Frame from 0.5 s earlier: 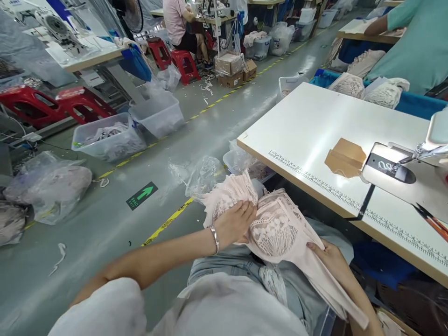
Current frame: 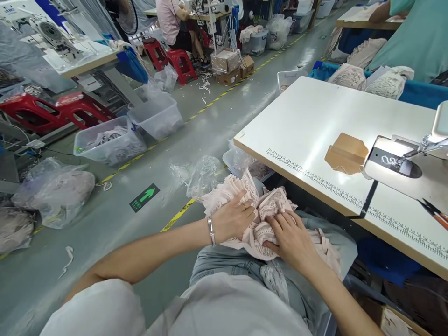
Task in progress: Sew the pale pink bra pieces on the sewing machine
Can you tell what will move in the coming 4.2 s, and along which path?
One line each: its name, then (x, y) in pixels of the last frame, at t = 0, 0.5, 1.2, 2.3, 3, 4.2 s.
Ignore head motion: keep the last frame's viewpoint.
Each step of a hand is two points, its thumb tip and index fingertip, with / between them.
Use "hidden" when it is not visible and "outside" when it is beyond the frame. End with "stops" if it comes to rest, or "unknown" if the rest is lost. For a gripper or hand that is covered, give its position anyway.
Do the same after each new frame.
stack of pale pink lace bra pieces: (259, 219) (258, 218) (254, 220) (245, 204) (242, 202) (250, 209)
left hand: (246, 236)/(255, 222) (246, 226)/(258, 209) (233, 233)/(241, 220) (237, 217)/(239, 198) (230, 215)/(226, 204) (241, 231)/(244, 208)
right hand: (264, 238)/(264, 221) (277, 229)/(270, 205) (269, 240)/(270, 225) (265, 211)/(265, 204) (279, 207)/(274, 202) unknown

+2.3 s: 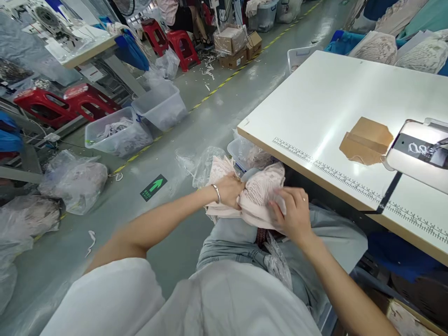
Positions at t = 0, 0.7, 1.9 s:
left hand: (240, 209)/(243, 190) (234, 207)/(230, 196) (245, 223)/(248, 201)
right hand: (269, 205)/(269, 197) (285, 199)/(280, 194) unknown

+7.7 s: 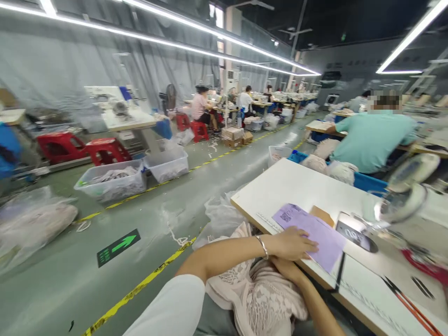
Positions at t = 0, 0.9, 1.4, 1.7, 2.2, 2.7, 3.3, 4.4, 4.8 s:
stack of pale pink lace bra pieces: (252, 289) (291, 286) (270, 265) (268, 256) (265, 236) stops
purple paper ticket with QR codes: (309, 233) (329, 246) stops
black smartphone: hidden outside outside outside (333, 288) (328, 283) (331, 286) (329, 292) (315, 267)
left hand: (308, 254)/(317, 247) (295, 311)/(305, 297) (258, 281)/(270, 266) unknown
right hand: (268, 243)/(260, 235) (436, 300)/outside outside outside (320, 308)/(373, 317) (343, 332)/(381, 328) (335, 316)/(374, 309) (345, 324)/(345, 283) (356, 325)/(368, 290)

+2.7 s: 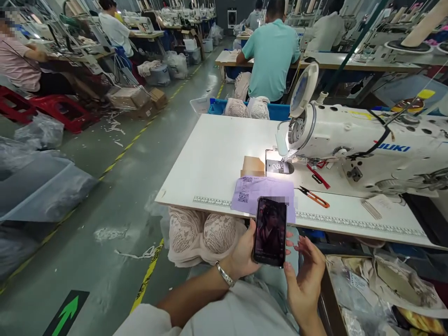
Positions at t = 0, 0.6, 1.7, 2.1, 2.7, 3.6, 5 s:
black smartphone: (270, 231) (273, 234) (273, 239) (258, 229) (242, 213) (248, 222) (268, 240)
left hand: (251, 215)/(285, 227) (255, 218)/(289, 231) (258, 224)/(282, 228) (240, 211)/(273, 222) (222, 197)/(258, 210) (231, 205)/(264, 216) (251, 222)/(273, 229)
right hand: (287, 259)/(306, 239) (280, 254)/(300, 232) (287, 270)/(281, 227) (293, 265)/(295, 226) (287, 258)/(280, 233) (285, 257)/(279, 232) (284, 238)/(290, 213)

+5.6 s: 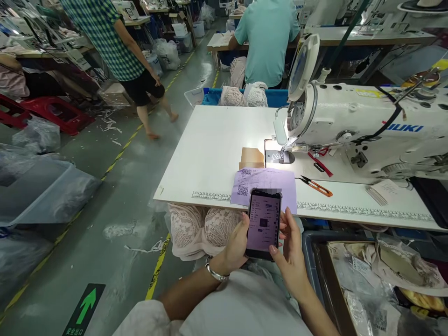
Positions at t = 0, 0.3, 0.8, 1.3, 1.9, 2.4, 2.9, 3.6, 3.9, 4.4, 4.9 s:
right hand: (271, 241)/(288, 211) (276, 232)/(287, 207) (275, 228)/(286, 205) (269, 239)/(289, 212) (270, 257)/(280, 218) (267, 261)/(269, 217) (293, 247)/(296, 214) (293, 246)/(290, 217) (292, 246)/(288, 212) (282, 244)/(285, 207) (276, 246)/(274, 208)

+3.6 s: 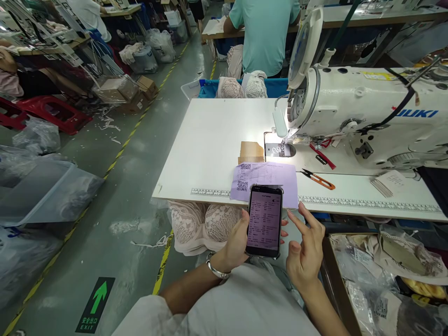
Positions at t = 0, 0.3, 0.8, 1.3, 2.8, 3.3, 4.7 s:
black smartphone: (265, 221) (266, 221) (266, 223) (267, 224) (266, 224) (267, 226) (270, 214)
left hand: (247, 207)/(277, 213) (248, 209)/(277, 213) (251, 212)/(277, 214) (251, 213)/(273, 210) (250, 209)/(278, 216) (252, 212)/(278, 216) (259, 212)/(281, 207)
right hand: (294, 242)/(290, 212) (293, 242)/(289, 207) (282, 241)/(285, 202) (276, 242)/(274, 204) (290, 239)/(288, 206) (287, 239)/(286, 201) (268, 239)/(291, 208)

